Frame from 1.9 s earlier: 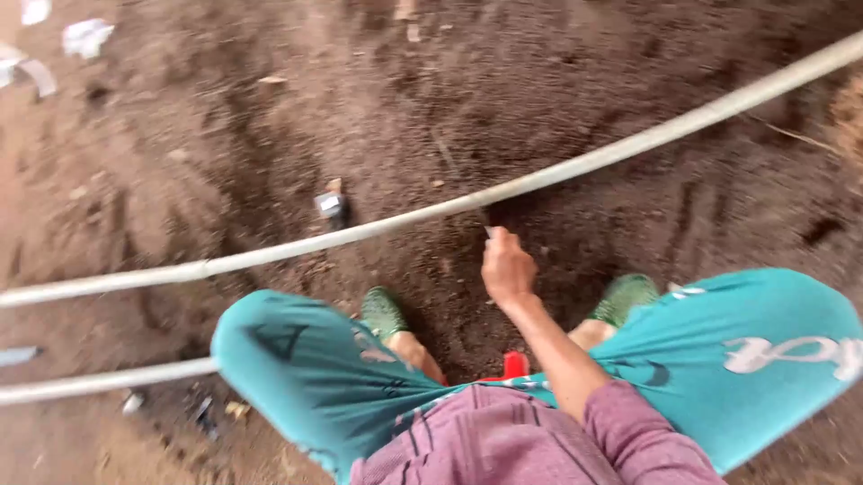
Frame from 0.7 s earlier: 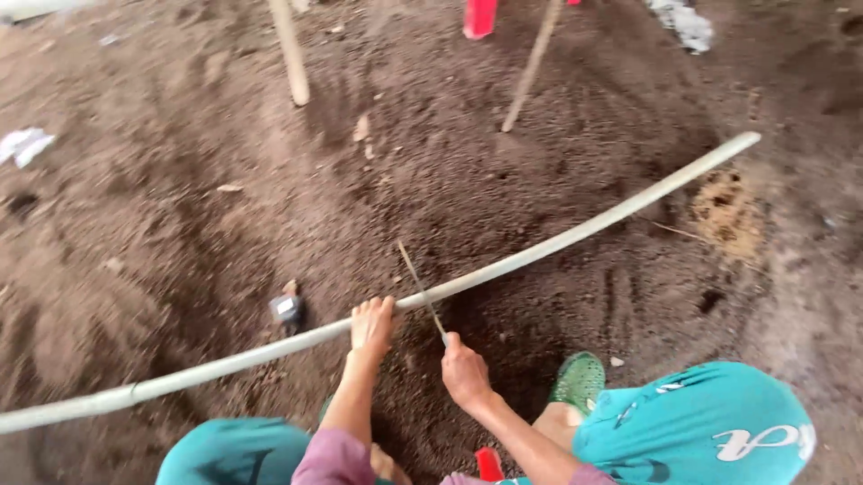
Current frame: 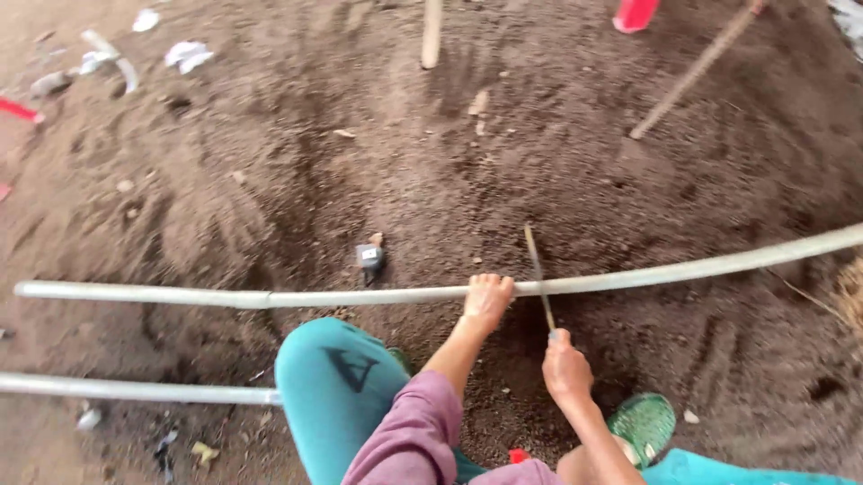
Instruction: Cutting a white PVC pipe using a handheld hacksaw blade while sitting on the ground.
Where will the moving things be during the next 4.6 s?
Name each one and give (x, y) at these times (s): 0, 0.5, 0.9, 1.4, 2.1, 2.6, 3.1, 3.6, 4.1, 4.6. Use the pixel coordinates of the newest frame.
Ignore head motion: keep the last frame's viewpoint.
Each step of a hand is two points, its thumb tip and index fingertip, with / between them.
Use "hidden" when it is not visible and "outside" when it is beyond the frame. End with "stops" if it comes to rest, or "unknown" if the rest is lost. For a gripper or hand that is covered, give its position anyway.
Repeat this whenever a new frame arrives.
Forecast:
long white PVC pipe: (512, 290) (515, 289) (564, 266) (537, 273) (562, 273) (551, 280) (546, 276) (543, 271) (525, 253) (531, 271)
hacksaw blade: (541, 280) (544, 269) (590, 261) (531, 271) (566, 271) (553, 270) (546, 265) (555, 266) (565, 263) (553, 271)
left hand: (509, 290)/(503, 287) (470, 298)/(472, 290) (544, 266)/(542, 264) (471, 278)/(476, 271) (522, 277)/(521, 274) (491, 272)/(484, 278) (475, 283)/(479, 280) (472, 283)/(473, 276) (376, 270)/(378, 265) (468, 286)/(468, 277)
right hand: (552, 344)/(556, 341) (555, 333)/(554, 332) (587, 335)/(585, 331) (541, 338)/(542, 336) (572, 340)/(571, 337) (563, 338)/(561, 335) (557, 331)/(557, 331) (561, 335)/(566, 335) (560, 330)/(562, 334) (553, 335)/(556, 341)

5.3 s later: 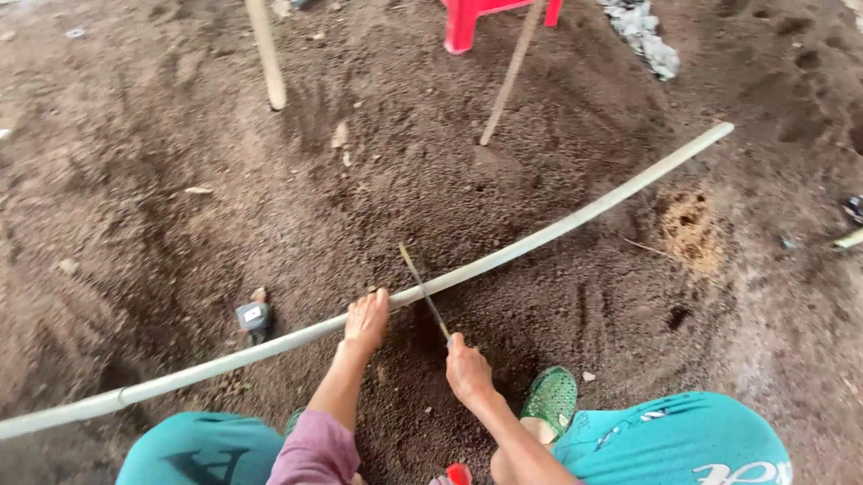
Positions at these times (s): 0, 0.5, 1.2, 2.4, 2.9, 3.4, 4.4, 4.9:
long white PVC pipe: (409, 295) (413, 298) (411, 298) (409, 299) (412, 296) (428, 298) (417, 298) (419, 298)
left hand: (376, 312)/(381, 307) (396, 311)/(387, 306) (403, 310)/(394, 303) (402, 311)/(395, 304) (400, 310)/(393, 299) (386, 277)/(380, 282) (404, 308)/(401, 302) (401, 312)/(401, 304)

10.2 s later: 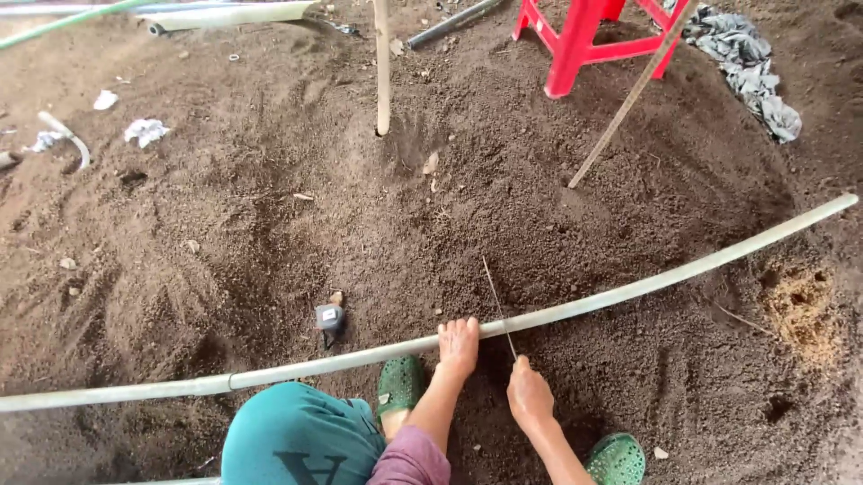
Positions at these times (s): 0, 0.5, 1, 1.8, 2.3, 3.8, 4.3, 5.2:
long white PVC pipe: (491, 329) (493, 328) (488, 332) (486, 331) (479, 306) (467, 285) stops
hacksaw blade: (499, 309) (499, 308) (496, 306) (497, 319) (489, 281) (473, 266) (467, 260) (471, 270)
left hand: (469, 338)/(471, 331) (469, 339)/(471, 331) (468, 338)/(470, 332) (466, 338)/(467, 334) (454, 315)/(460, 313) (450, 289)/(450, 285) (447, 299)/(448, 294) (446, 299)/(446, 294)
right hand: (520, 371)/(521, 377) (520, 370)/(522, 375) (519, 368)/(519, 368) (517, 378)/(519, 381) (516, 347)/(516, 341) (496, 316)/(499, 323) (493, 313)/(495, 309) (496, 327)/(499, 333)

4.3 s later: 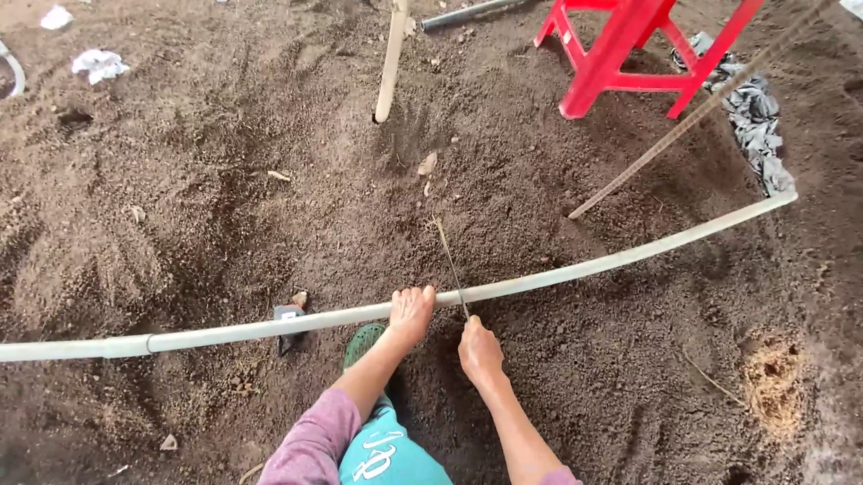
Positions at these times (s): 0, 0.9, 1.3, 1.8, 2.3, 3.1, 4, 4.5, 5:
hacksaw blade: (453, 271) (457, 282) (455, 277) (462, 272) (456, 281) (455, 289) (453, 277) (451, 280) (457, 295)
right hand: (472, 332)/(474, 327) (474, 347)/(475, 354) (475, 346)/(478, 336) (477, 330)/(477, 336) (473, 336)/(473, 343) (473, 346)/(474, 347) (471, 339)/(470, 340) (468, 341)/(468, 343) (470, 354)/(471, 357)

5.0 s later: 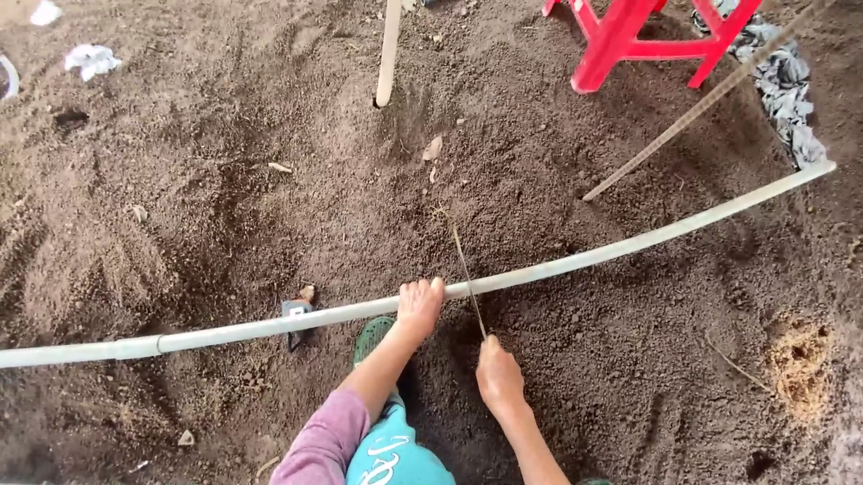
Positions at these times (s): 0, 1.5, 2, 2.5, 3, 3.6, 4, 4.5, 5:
hacksaw blade: (469, 283) (464, 270) (467, 279) (471, 291) (473, 297) (464, 270) (472, 292) (478, 280) (461, 260)
right hand: (484, 343)/(485, 345) (482, 332)/(482, 340) (486, 345)/(487, 345) (488, 355)/(489, 352) (491, 359)/(490, 365) (484, 335)/(483, 336) (488, 355)/(488, 353) (496, 342)/(492, 348) (480, 320)/(480, 326)

